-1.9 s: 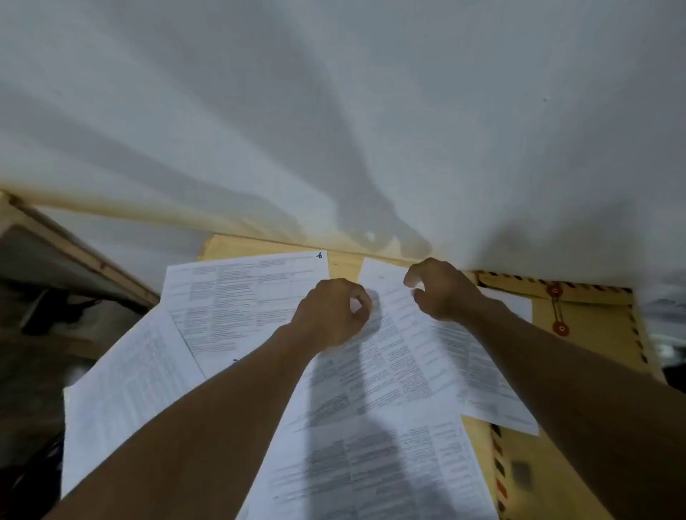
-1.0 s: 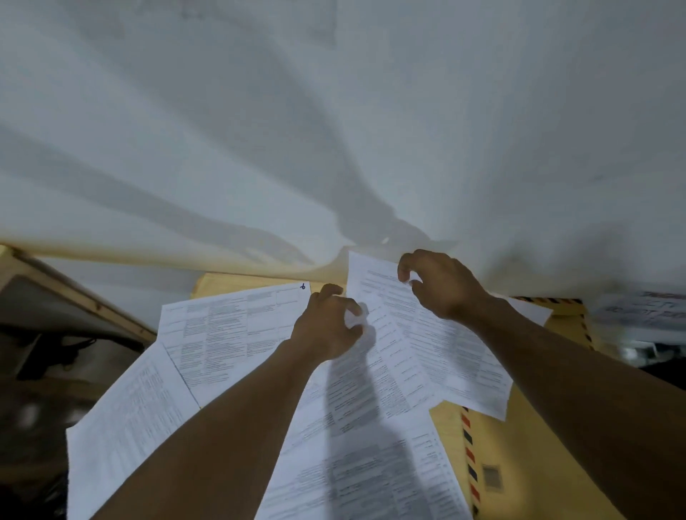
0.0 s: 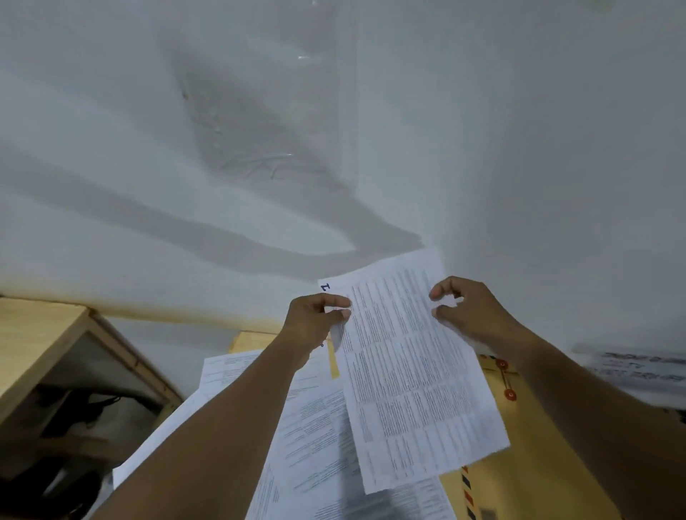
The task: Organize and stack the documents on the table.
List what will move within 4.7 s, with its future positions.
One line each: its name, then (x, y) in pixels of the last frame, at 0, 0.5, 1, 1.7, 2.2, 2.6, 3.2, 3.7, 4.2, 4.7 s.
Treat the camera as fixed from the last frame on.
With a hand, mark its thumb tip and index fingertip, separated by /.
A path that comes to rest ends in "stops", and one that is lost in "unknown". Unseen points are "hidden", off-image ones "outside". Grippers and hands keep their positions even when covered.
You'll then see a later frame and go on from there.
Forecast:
printed sheet marked 1: (413, 370) (347, 398) outside outside outside outside outside outside outside outside
printed sheet marked 2: (391, 504) (391, 504) (391, 504) (391, 504) (391, 504) (399, 517) outside outside outside outside
left hand: (349, 312)/(350, 306) (348, 344)/(358, 342) (289, 503)/(299, 510) outside outside outside outside outside outside outside
right hand: (434, 310)/(431, 300) (374, 324)/(380, 314) (385, 503)/(375, 490) outside outside outside outside outside outside outside

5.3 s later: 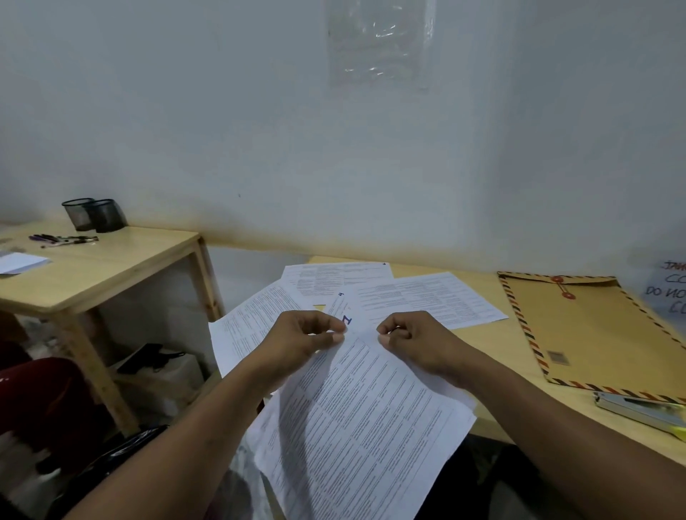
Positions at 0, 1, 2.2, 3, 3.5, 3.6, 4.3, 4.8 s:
printed sheet marked 1: (359, 423) (360, 408) (355, 405) (337, 409) (341, 414) (343, 414) (343, 416) (375, 379)
printed sheet marked 2: (456, 395) (456, 380) hidden hidden hidden hidden hidden hidden
printed sheet marked 3: (429, 300) (429, 300) (429, 300) (432, 297) (436, 308) (436, 308) (438, 331) (453, 343)
left hand: (342, 336)/(342, 332) (355, 319)/(350, 312) (348, 320)/(345, 307) (321, 323)/(318, 316) (329, 338)/(329, 331) (329, 338)/(329, 332) (336, 337)/(336, 327) (356, 292)/(353, 282)
right hand: (381, 336)/(380, 343) (382, 323)/(380, 317) (380, 315)/(375, 306) (390, 323)/(379, 318) (378, 342)/(365, 326) (376, 343)/(362, 328) (360, 313)/(370, 308) (370, 251)/(390, 259)

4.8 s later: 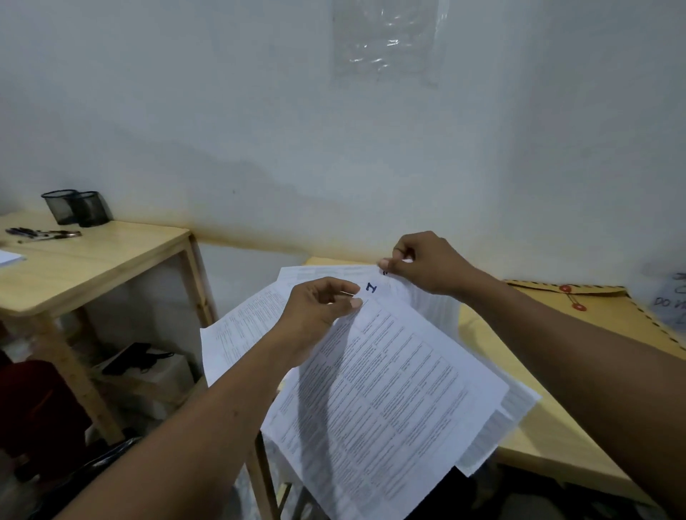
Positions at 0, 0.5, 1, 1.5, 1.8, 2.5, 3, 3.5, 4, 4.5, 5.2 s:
printed sheet marked 1: (381, 402) (410, 379) (403, 350) (389, 348) (383, 332) (366, 407) (365, 407) (348, 438) (348, 396) (351, 411) (365, 414)
printed sheet marked 3: (472, 370) (499, 328) hidden hidden hidden hidden hidden hidden hidden hidden hidden
printed sheet marked 4: (360, 339) (360, 339) (360, 339) (360, 339) (360, 339) (360, 339) (360, 339) (360, 339) (360, 339) (394, 338) (419, 343)
left hand: (361, 305)/(358, 294) (397, 269)/(395, 262) (385, 241)/(382, 237) (374, 240)/(373, 227) (368, 226)/(371, 208) (357, 291)/(358, 274) (350, 336)/(355, 319) (340, 353)/(338, 335) (333, 327)/(336, 306) (337, 337)/(340, 319) (353, 338)/(356, 316)
right hand: (376, 260)/(398, 269) (418, 241)/(435, 256) (419, 234)/(414, 227) (423, 230)/(418, 219) (421, 212)/(413, 203) (404, 280)/(396, 272) (394, 317)/(385, 311) (378, 341)/(367, 330) (388, 297)/(385, 293) (381, 327)/(393, 315) (389, 338)/(390, 303)

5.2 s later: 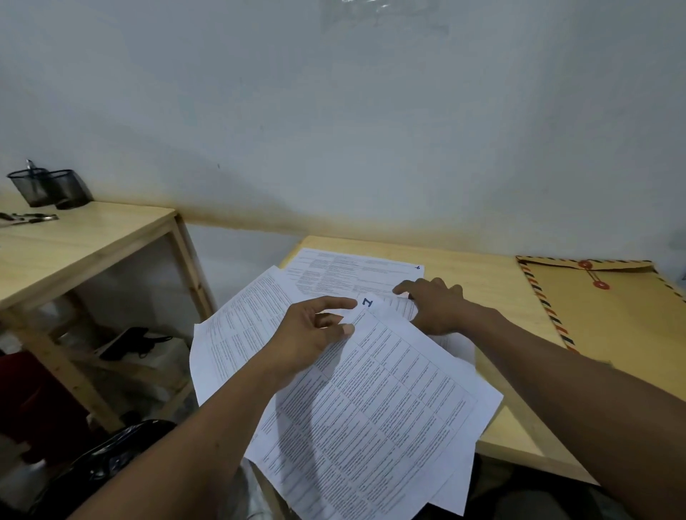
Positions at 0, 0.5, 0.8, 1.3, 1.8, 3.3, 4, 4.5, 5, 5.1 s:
printed sheet marked 1: (370, 413) (390, 406) (413, 401) (415, 394) (418, 395) (386, 383) (380, 380) (375, 377) stops
printed sheet marked 4: (434, 348) (490, 349) (565, 363) hidden hidden hidden hidden hidden hidden hidden
left hand: (355, 330)/(358, 306) (371, 317)/(374, 293) (391, 309)/(396, 286) (397, 307)/(401, 283) (400, 310)/(400, 278) (363, 283)/(362, 265) (356, 270)/(357, 259) (354, 269)/(352, 257) stops
right hand: (393, 326)/(394, 287) (427, 303)/(422, 306) (449, 295)/(456, 317) (429, 293)/(425, 286) (431, 294)/(428, 282) (441, 297)/(433, 296) (445, 299)/(438, 297) (446, 297)/(434, 292) (439, 290)/(440, 285) (442, 290)/(440, 281)

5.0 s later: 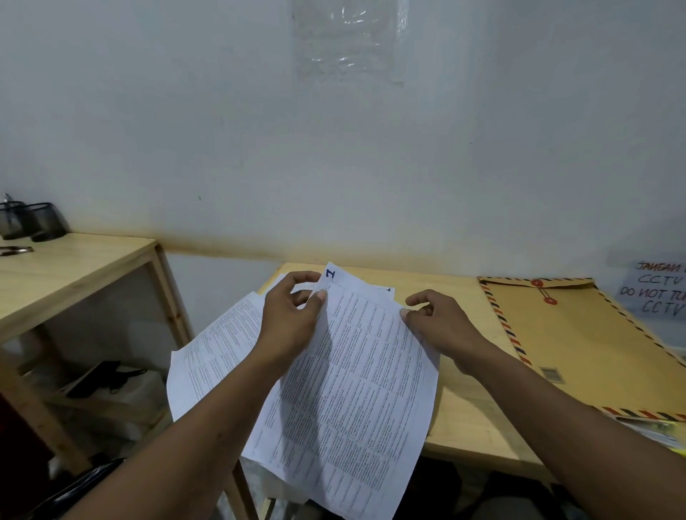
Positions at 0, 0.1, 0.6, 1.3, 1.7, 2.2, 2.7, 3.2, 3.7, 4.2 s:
printed sheet marked 1: (345, 391) (345, 392) (346, 394) (358, 395) (340, 435) (339, 420) (306, 403) (227, 506) (266, 449) (286, 440)
printed sheet marked 5: (217, 356) (217, 356) (217, 356) (217, 356) (217, 356) (217, 356) (217, 356) (220, 348) (272, 343) (338, 365)
left hand: (322, 288)/(322, 277) (322, 288)/(322, 277) (327, 290)/(327, 277) (330, 295)/(332, 287) (313, 341)/(315, 337) (310, 336)/(313, 327) (267, 345)/(269, 330) (200, 403)/(207, 387) (243, 372)/(247, 359) (271, 353)/(276, 341)
right hand: (402, 307)/(405, 303) (405, 308)/(404, 299) (396, 308)/(387, 293) (371, 290)/(362, 288) (346, 341)/(343, 339) (371, 331)/(375, 336) (291, 316)/(294, 321) (276, 377)/(266, 372) (332, 370)/(331, 374) (371, 366)/(349, 363)

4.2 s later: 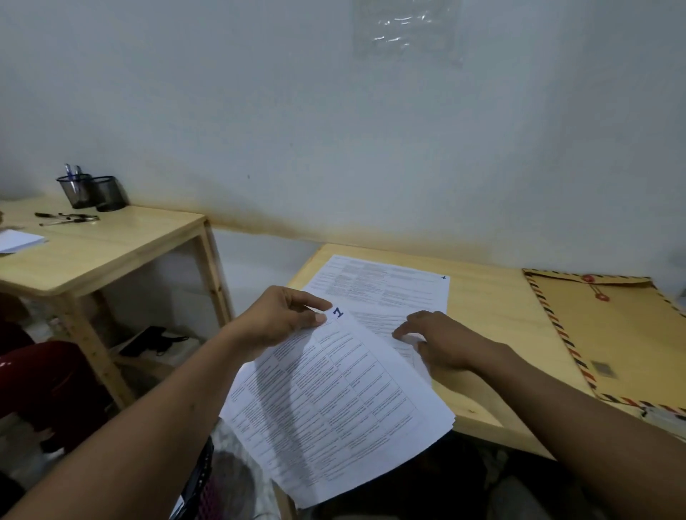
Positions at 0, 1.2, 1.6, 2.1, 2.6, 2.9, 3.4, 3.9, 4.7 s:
printed sheet marked 1: (336, 402) (376, 362) (392, 351) (395, 330) (384, 346) (398, 345) (396, 356) (397, 361) (403, 362)
printed sheet marked 5: (386, 338) (425, 266) (462, 261) (473, 244) (497, 303) hidden hidden hidden hidden
left hand: (323, 321)/(328, 311) (372, 263)/(379, 251) (388, 243)/(389, 225) (393, 229)/(400, 217) (387, 232)/(396, 224) (380, 246)/(389, 239) (381, 264)/(387, 256) (382, 267)/(389, 251) (389, 268)/(388, 252)
right hand: (414, 344)/(392, 339) (431, 273)/(409, 275) (455, 236)/(435, 239) (474, 204)/(453, 204) (438, 248)/(418, 250) (427, 254)/(419, 274) (429, 275)/(411, 274) (429, 274)/(413, 260) (429, 258)/(418, 241)

